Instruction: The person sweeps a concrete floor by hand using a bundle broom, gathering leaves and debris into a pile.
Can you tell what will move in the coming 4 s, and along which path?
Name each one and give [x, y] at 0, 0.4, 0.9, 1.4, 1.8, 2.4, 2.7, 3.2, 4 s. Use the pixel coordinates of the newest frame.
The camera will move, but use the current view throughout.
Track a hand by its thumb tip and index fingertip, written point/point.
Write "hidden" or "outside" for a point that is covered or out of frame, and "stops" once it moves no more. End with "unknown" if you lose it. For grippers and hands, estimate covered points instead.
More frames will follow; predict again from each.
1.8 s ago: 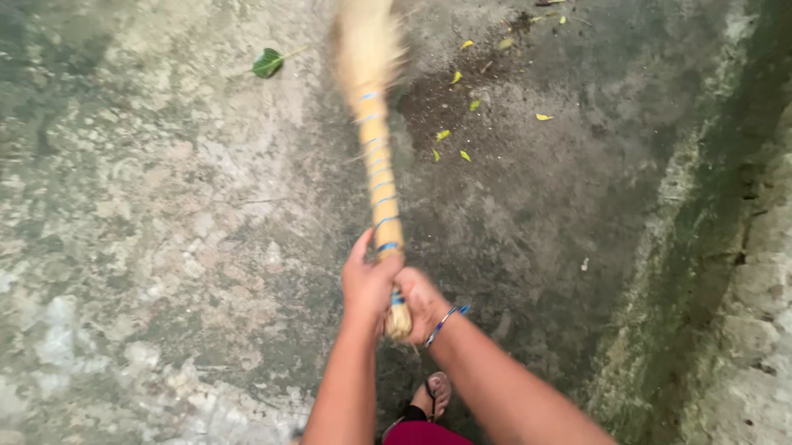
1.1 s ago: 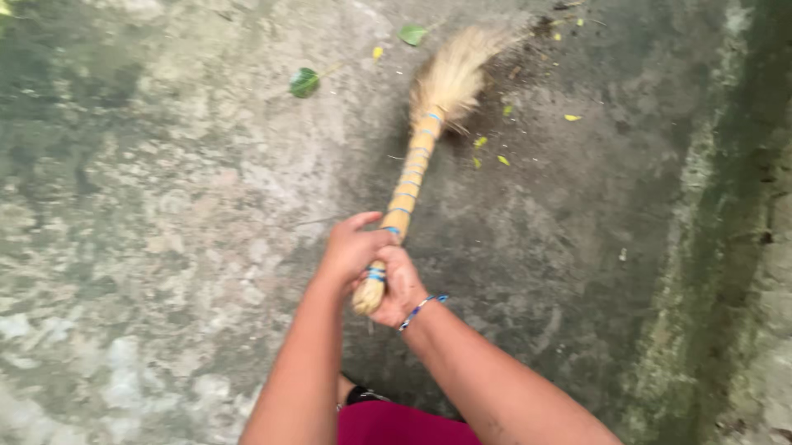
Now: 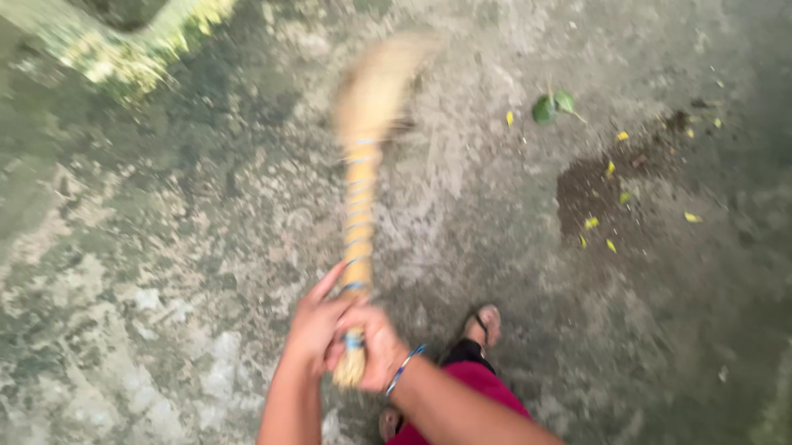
straw bundle broom with blue binding: [361, 185] [294, 230] [514, 102] [324, 93] [329, 17] outside outside outside outside
left hand: [355, 299]/[346, 267] [361, 277]/[361, 280] [497, 199]/[468, 160] [368, 168]/[353, 167] [311, 113]/[307, 84] [290, 74]/[289, 51] [284, 74]/[258, 55] [316, 31]/[299, 31] outside
right hand: [341, 319]/[342, 323] [357, 303]/[361, 307] [467, 208]/[466, 213] [357, 171]/[359, 176] [281, 144]/[279, 148] [256, 83]/[254, 87] [263, 94]/[261, 99] [304, 20]/[309, 26] outside

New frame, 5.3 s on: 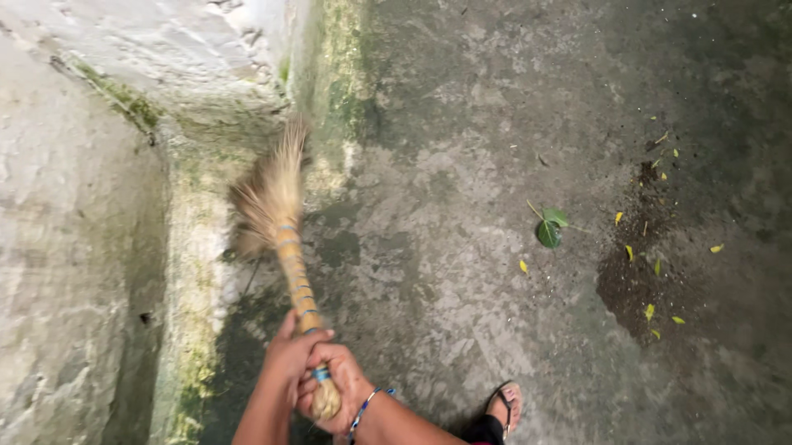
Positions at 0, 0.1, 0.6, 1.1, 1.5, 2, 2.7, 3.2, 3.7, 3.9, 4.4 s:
straw bundle broom with blue binding: [290, 250] [341, 245] [495, 172] [463, 258] [618, 173] [569, 241] [653, 227] [543, 152] [661, 285] [591, 244] [741, 186]
dark green leaf with stem: [548, 234] [548, 234] [548, 234] [548, 234] [548, 234] [548, 234] [548, 234] [622, 166] hidden hidden hidden
pile of dirt and small yellow leaves: [640, 262] [640, 262] [640, 262] [640, 262] [640, 262] [640, 262] [640, 262] [640, 262] [640, 262] [640, 262] [676, 251]
left hand: [330, 337]/[300, 312] [374, 318]/[353, 293] [495, 262]/[473, 231] [512, 307]/[511, 315] [617, 252]/[594, 239] [609, 307]/[604, 310] [546, 227]/[553, 224] [503, 169]/[496, 164] [576, 240]/[576, 250] [548, 232]/[530, 239] [689, 260]/[662, 247]
right hand: [308, 359]/[313, 366] [356, 338]/[358, 346] [471, 281]/[469, 283] [517, 319]/[525, 324] [588, 267]/[588, 268] [620, 315]/[625, 320] [518, 202]/[512, 201] [489, 158]/[481, 154] [550, 222]/[548, 222] [549, 208]/[541, 203] [637, 247]/[634, 244]

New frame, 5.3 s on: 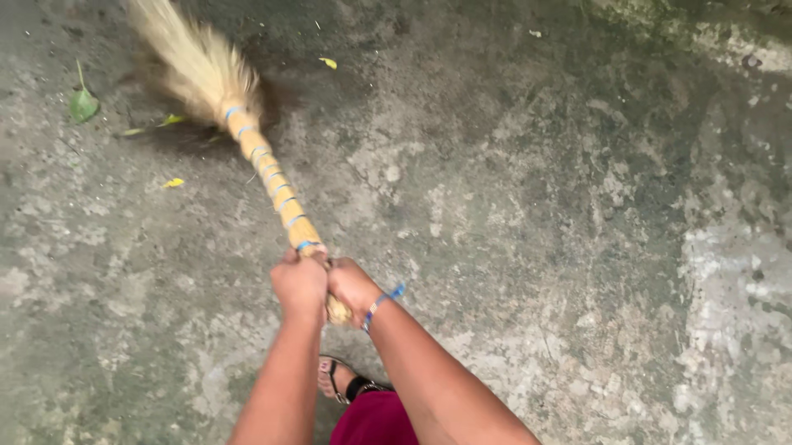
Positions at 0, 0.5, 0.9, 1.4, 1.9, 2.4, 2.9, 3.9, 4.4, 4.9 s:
straw bundle broom with blue binding: [251, 142] [377, 256] [227, 117] [564, 126] [418, 98] [503, 44] outside outside outside outside
pile of dirt and small yellow leaves: [210, 121] [177, 101] [178, 115] [187, 104] stops
left hand: [324, 251]/[320, 248] [319, 316]/[325, 308] [284, 206]/[289, 210] [504, 210]/[499, 218] [406, 162]/[403, 173] [469, 159]/[469, 152] [360, 80]/[356, 90] outside [574, 13]/[550, 27] outside
right hand: [314, 278]/[309, 280] [298, 312]/[292, 314] [283, 239]/[280, 240] [457, 212]/[460, 204] [374, 184]/[369, 178] [439, 164]/[442, 157] [344, 92]/[343, 95] [406, 6]/[400, 19] [535, 28]/[531, 33] [458, 13]/[449, 16]

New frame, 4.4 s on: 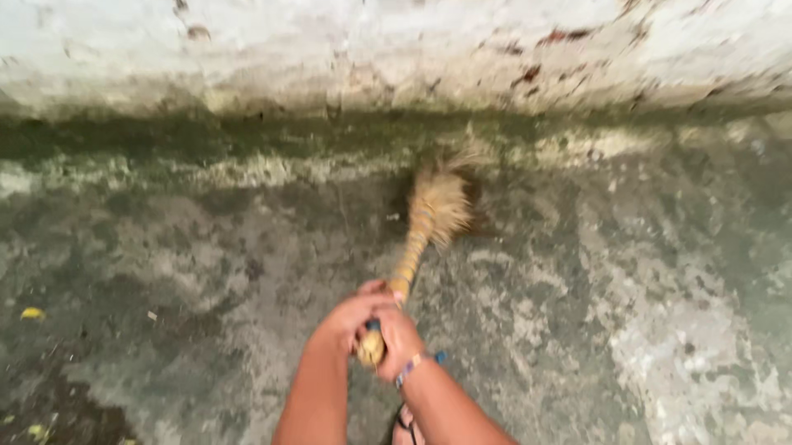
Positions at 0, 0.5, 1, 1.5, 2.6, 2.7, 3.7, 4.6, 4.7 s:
straw bundle broom with blue binding: [417, 241] [169, 247] [309, 269] outside outside [29, 313] [61, 325] [79, 363] [152, 347]
left hand: [396, 298]/[387, 285] [278, 320]/[261, 308] [283, 351]/[288, 327] [43, 351]/[24, 333] [16, 414]/[32, 409] [32, 405]/[47, 404] [155, 393]/[138, 382] [178, 433]/[171, 420] [196, 429]/[201, 413]
right hand: [367, 309]/[366, 314] [274, 356]/[269, 349] [260, 375]/[264, 369] [33, 387]/[40, 389] outside outside outside outside outside

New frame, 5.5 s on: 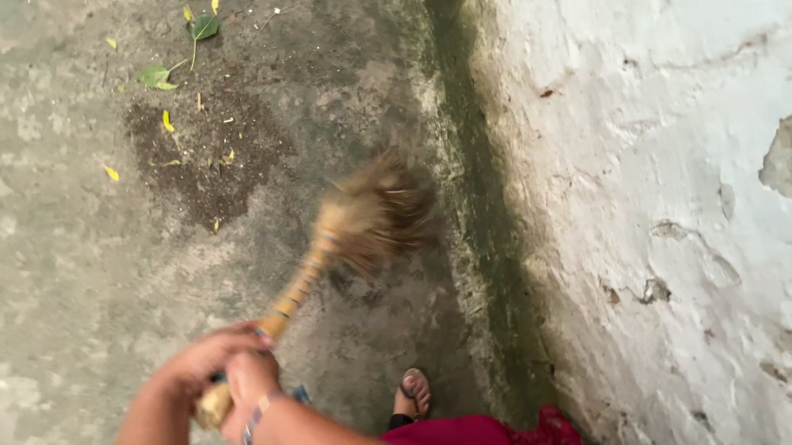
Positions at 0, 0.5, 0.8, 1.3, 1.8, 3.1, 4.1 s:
straw bundle broom with blue binding: [318, 257] [265, 193] [243, 310] [250, 278] [165, 228] [212, 264] [91, 258]
pile of dirt and small yellow leaves: [208, 146] [208, 146] [208, 146] [208, 146] [213, 120] [249, 89] [249, 89]
left hand: [261, 344]/[260, 329] [243, 341]/[238, 286] [231, 374]/[234, 375] [226, 429]/[219, 371] [262, 334]/[220, 319] [314, 278]/[282, 282] [185, 271]/[164, 269]
right hand: [230, 348]/[229, 341] [205, 357]/[208, 360] [181, 389]/[170, 401] [184, 444]/[191, 441] [267, 343]/[256, 356] [309, 277]/[292, 299] [183, 279]/[171, 293]

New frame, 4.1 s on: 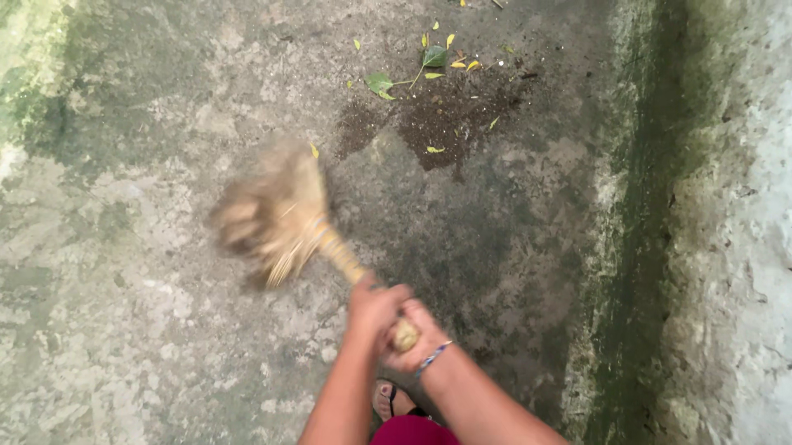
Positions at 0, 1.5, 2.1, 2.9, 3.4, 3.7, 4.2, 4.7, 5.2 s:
straw bundle broom with blue binding: [330, 244] [456, 113] outside outside [245, 97] [380, 9] [213, 117] outside [82, 73]
pile of dirt and small yellow leaves: [439, 114] [439, 114] [495, 75] [495, 64] [490, 55] stops
left hand: [403, 290]/[371, 273] [553, 174]/[546, 165] [537, 84]/[538, 67] [407, 74]/[400, 63] [305, 141]/[300, 144] [353, 98]/[350, 86] [326, 117]/[293, 139] [382, 50]/[363, 42] [193, 113]/[196, 134]
right hand: [389, 291]/[379, 300] [562, 182]/[568, 192] [521, 101]/[516, 101] [386, 91]/[377, 94] [299, 162]/[289, 169] [341, 122]/[332, 126] [324, 150]/[321, 160] [374, 77]/[371, 81] [215, 151]/[221, 152]

